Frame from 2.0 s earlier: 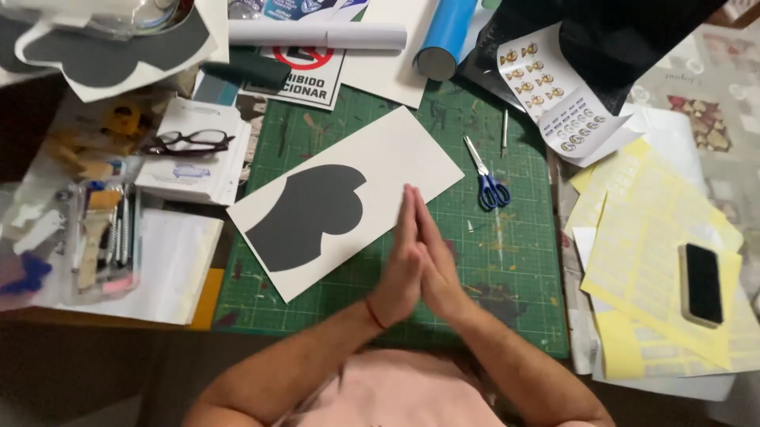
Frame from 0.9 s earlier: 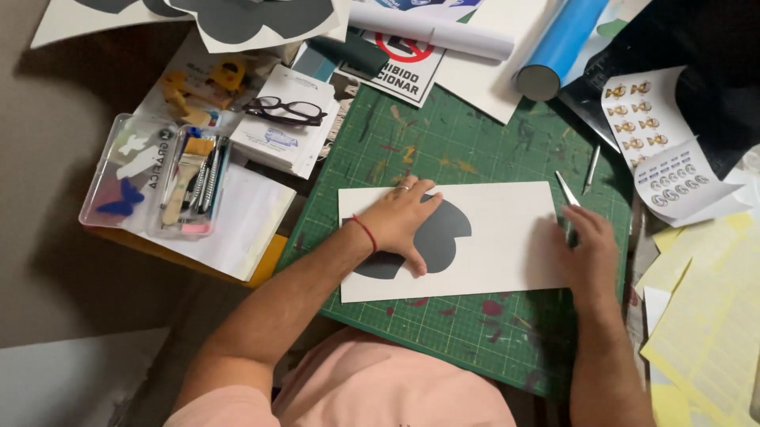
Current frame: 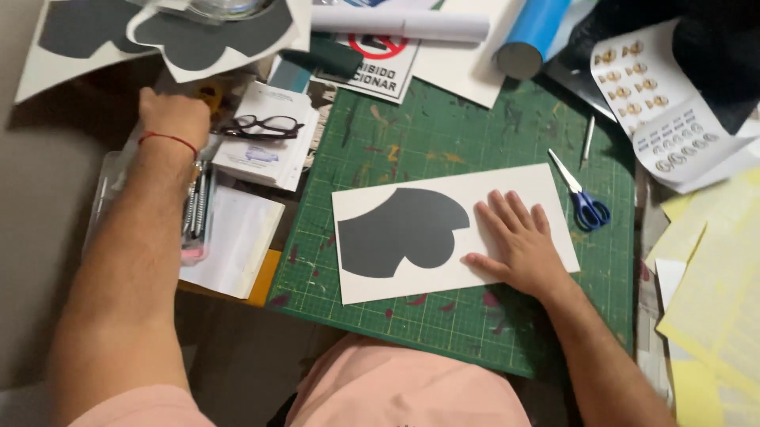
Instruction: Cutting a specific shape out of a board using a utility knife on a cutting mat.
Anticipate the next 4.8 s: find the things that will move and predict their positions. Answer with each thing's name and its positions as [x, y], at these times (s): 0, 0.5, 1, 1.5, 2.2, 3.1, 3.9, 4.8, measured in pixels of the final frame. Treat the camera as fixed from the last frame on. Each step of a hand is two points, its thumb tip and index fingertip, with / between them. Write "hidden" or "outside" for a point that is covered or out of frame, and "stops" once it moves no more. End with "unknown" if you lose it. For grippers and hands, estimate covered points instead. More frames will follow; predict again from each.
white board with black shape: [451, 234] [453, 234] [457, 235] [471, 233] [455, 234] [456, 232] [461, 231] [451, 231]
yellow utility knife: [177, 128] [205, 140] [242, 156] [481, 271] [503, 220] [513, 229] [492, 223] [525, 218]
left hand: [191, 115]/[194, 129] [197, 113]/[200, 118] [248, 164]/[235, 179] [437, 229]/[446, 222] [426, 209]/[423, 203] [433, 216]/[430, 218] [505, 240]/[505, 227] [458, 268]/[450, 190]
right hand: [464, 257]/[477, 204] [465, 258]/[477, 206] [482, 258]/[492, 201] [495, 291]/[479, 274] [511, 251]/[487, 223] [532, 230]/[503, 234] [514, 239]/[485, 222] [520, 238]/[523, 220]

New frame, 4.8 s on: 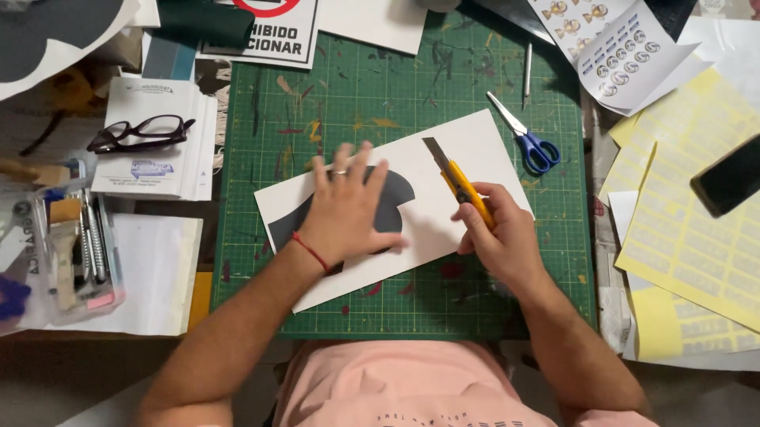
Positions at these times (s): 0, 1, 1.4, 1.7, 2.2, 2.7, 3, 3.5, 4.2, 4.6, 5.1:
yellow utility knife: [463, 187] [418, 152] [418, 155] [431, 182] [455, 237] [477, 278] [481, 242] [423, 158] [423, 157] [418, 153] [431, 180]
left hand: [408, 250]/[383, 166] [420, 234]/[390, 156] [420, 232]/[389, 155] [418, 230]/[389, 154] [420, 228]/[388, 156] [417, 226]/[389, 151] [417, 227]/[389, 152] [419, 231]/[389, 154] [420, 232]/[389, 154] [410, 203]/[390, 153] [409, 200]/[389, 153]
right hand: [465, 208]/[466, 186] [430, 188]/[419, 147] [433, 194]/[421, 154] [444, 215]/[432, 176] [471, 277]/[456, 232] [490, 328]/[481, 283] [492, 286]/[488, 240] [434, 189]/[428, 154] [433, 187]/[429, 154] [431, 184]/[421, 152] [442, 212]/[435, 178]

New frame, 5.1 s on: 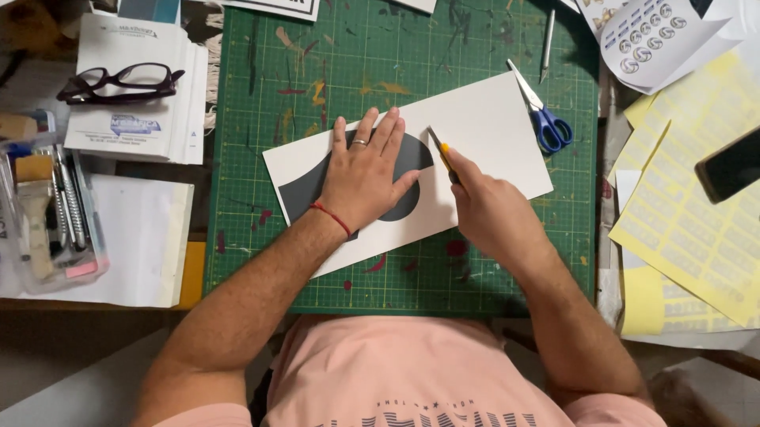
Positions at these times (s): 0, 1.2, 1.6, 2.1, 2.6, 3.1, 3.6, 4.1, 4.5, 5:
white board with black shape: [407, 176] [363, 191] [363, 191] [352, 208] [348, 209] [357, 209] [380, 229] [405, 156] [392, 152] [377, 198]
blank white board offcut: hidden [489, 148] [489, 148] [486, 147] [544, 86] [524, 87] stops
yellow utility knife: [446, 154] [487, 257] [549, 224] [537, 163] [681, 106] [605, 113] [498, 148] [552, 133] [523, 144] [514, 157]
left hand: [420, 174]/[401, 123] [418, 173]/[401, 120] [424, 184]/[375, 112] [411, 202]/[352, 113] [401, 183]/[351, 129] [409, 190]/[367, 122] [434, 220]/[417, 138] [385, 136]/[321, 67] [373, 137]/[314, 79] [370, 178]/[347, 108]
right hand: [457, 188]/[450, 152] [503, 306]/[490, 254] [536, 239]/[542, 241] [494, 205]/[551, 187] [602, 124]/[629, 126] [582, 114]/[586, 133] [451, 187]/[482, 180] [492, 151]/[523, 155] [468, 174]/[503, 168] [495, 167]/[511, 150]

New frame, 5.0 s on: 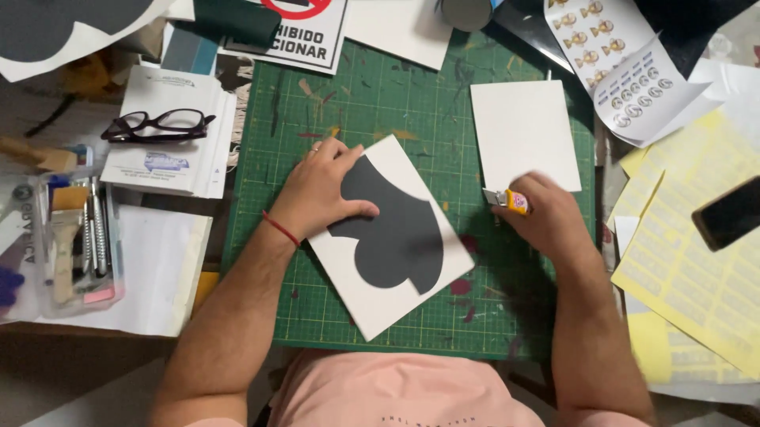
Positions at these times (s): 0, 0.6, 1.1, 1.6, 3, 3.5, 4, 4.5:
white board with black shape: [382, 235] [395, 246] [405, 276] stops
blank white board offcut: [524, 138] [542, 117] [485, 183] [470, 180] [469, 178] [485, 165] [563, 145] [536, 155]
yellow utility knife: [514, 200] [593, 211] [621, 191] [607, 182] [605, 195] [617, 184] [682, 181] [664, 170]
no-parking sign: [292, 26] [292, 26] [292, 26] [292, 26] [292, 26] [298, 12] [415, 158] [413, 149]
left hand: [376, 217]/[358, 152] [391, 202]/[386, 151] [404, 201]/[413, 185] [378, 189]/[396, 176] [354, 138]/[343, 124] [321, 59]/[313, 52] [454, 219]/[430, 209] [403, 182]/[333, 111]
right hand: [496, 210]/[511, 194] [554, 165]/[559, 205] [581, 168]/[599, 193] [557, 183]/[563, 155] [543, 198]/[555, 187] [559, 188]/[569, 177] [636, 183]/[630, 193] [616, 180]/[617, 169]

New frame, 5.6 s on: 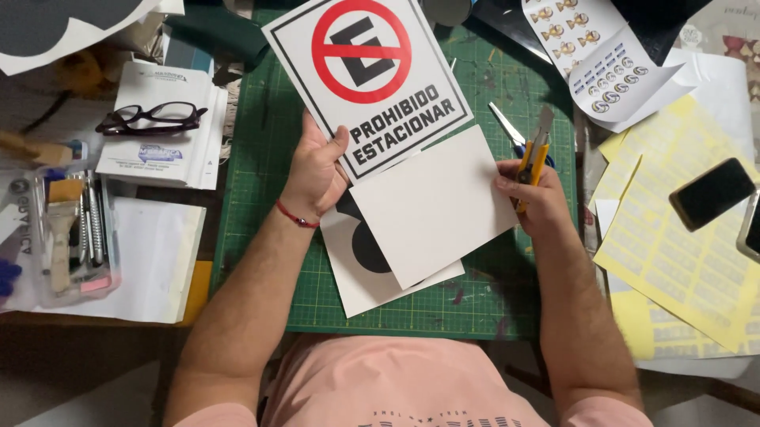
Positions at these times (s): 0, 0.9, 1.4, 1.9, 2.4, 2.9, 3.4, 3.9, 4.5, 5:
blank white board offcut: [435, 205] [441, 208] [443, 205] [443, 210] [441, 198] [443, 195] [443, 195] [443, 195] [442, 198] [488, 195]
yellow utility knife: [533, 160] [536, 153] [536, 153] [531, 155] [516, 161] [438, 211] [494, 235] [471, 204] [517, 156] [601, 146]
no-parking sign: [368, 81] [371, 84] [361, 81] [361, 82] [366, 88] [367, 96] [365, 93] [366, 93] [367, 91] [353, 95]
left hand: [345, 124]/[324, 81] [344, 124]/[327, 83] [368, 139]/[325, 83] [369, 143]/[323, 84] [381, 149]/[332, 93] [385, 153]/[338, 99] [382, 150]/[335, 94] [381, 150]/[335, 94] [379, 149]/[336, 94] [333, 131]/[318, 102]
right hand: [496, 182]/[497, 166] [499, 178]/[498, 161] [501, 175]/[500, 159] [496, 178]/[495, 160] [489, 168]/[491, 155] [448, 224]/[443, 195] [505, 245]/[492, 231] [478, 219]/[473, 194] [482, 178]/[506, 162] [546, 170]/[578, 163]

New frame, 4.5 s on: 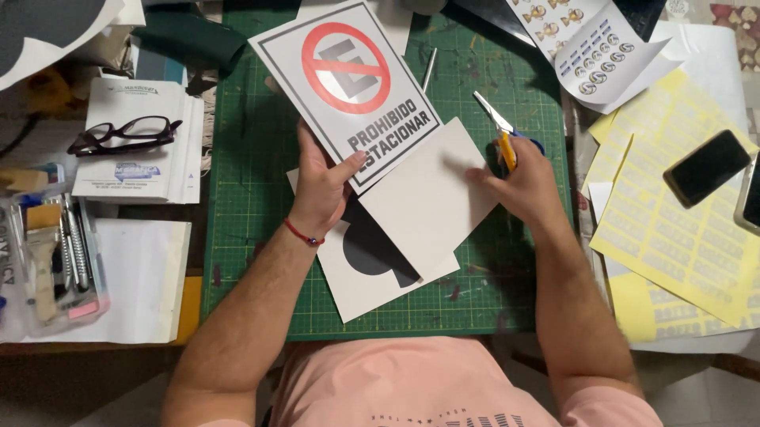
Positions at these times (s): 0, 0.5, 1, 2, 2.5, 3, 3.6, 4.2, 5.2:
white board with black shape: [368, 243] [368, 243] [368, 243] [377, 217] [391, 238] [377, 256] [381, 253] [369, 220] [369, 199]
blank white board offcut: [432, 196] [479, 189] [528, 119] [525, 117] [527, 118] [551, 89] [540, 98] stops
yellow utility knife: [506, 148] [591, 133] [649, 132] [616, 133] [594, 138] [645, 144] [627, 130] [649, 134] [464, 214]
no-parking sign: [347, 93] [333, 96] [306, 60] stops
left hand: [363, 151]/[315, 97] [314, 135]/[297, 106] [291, 124]/[262, 90] [400, 215]/[367, 161] [424, 253]/[409, 180] [413, 270]/[422, 185] [457, 253]/[402, 178] [407, 269]/[414, 174] [406, 270]/[407, 182]
right hand: [472, 173]/[495, 155] [537, 160]/[568, 152] [596, 132]/[620, 141] [585, 116]/[594, 136] [564, 152]/[583, 167] [610, 125]/[631, 139] [598, 122]/[604, 143] [637, 136]/[633, 127] [461, 232]/[462, 193]

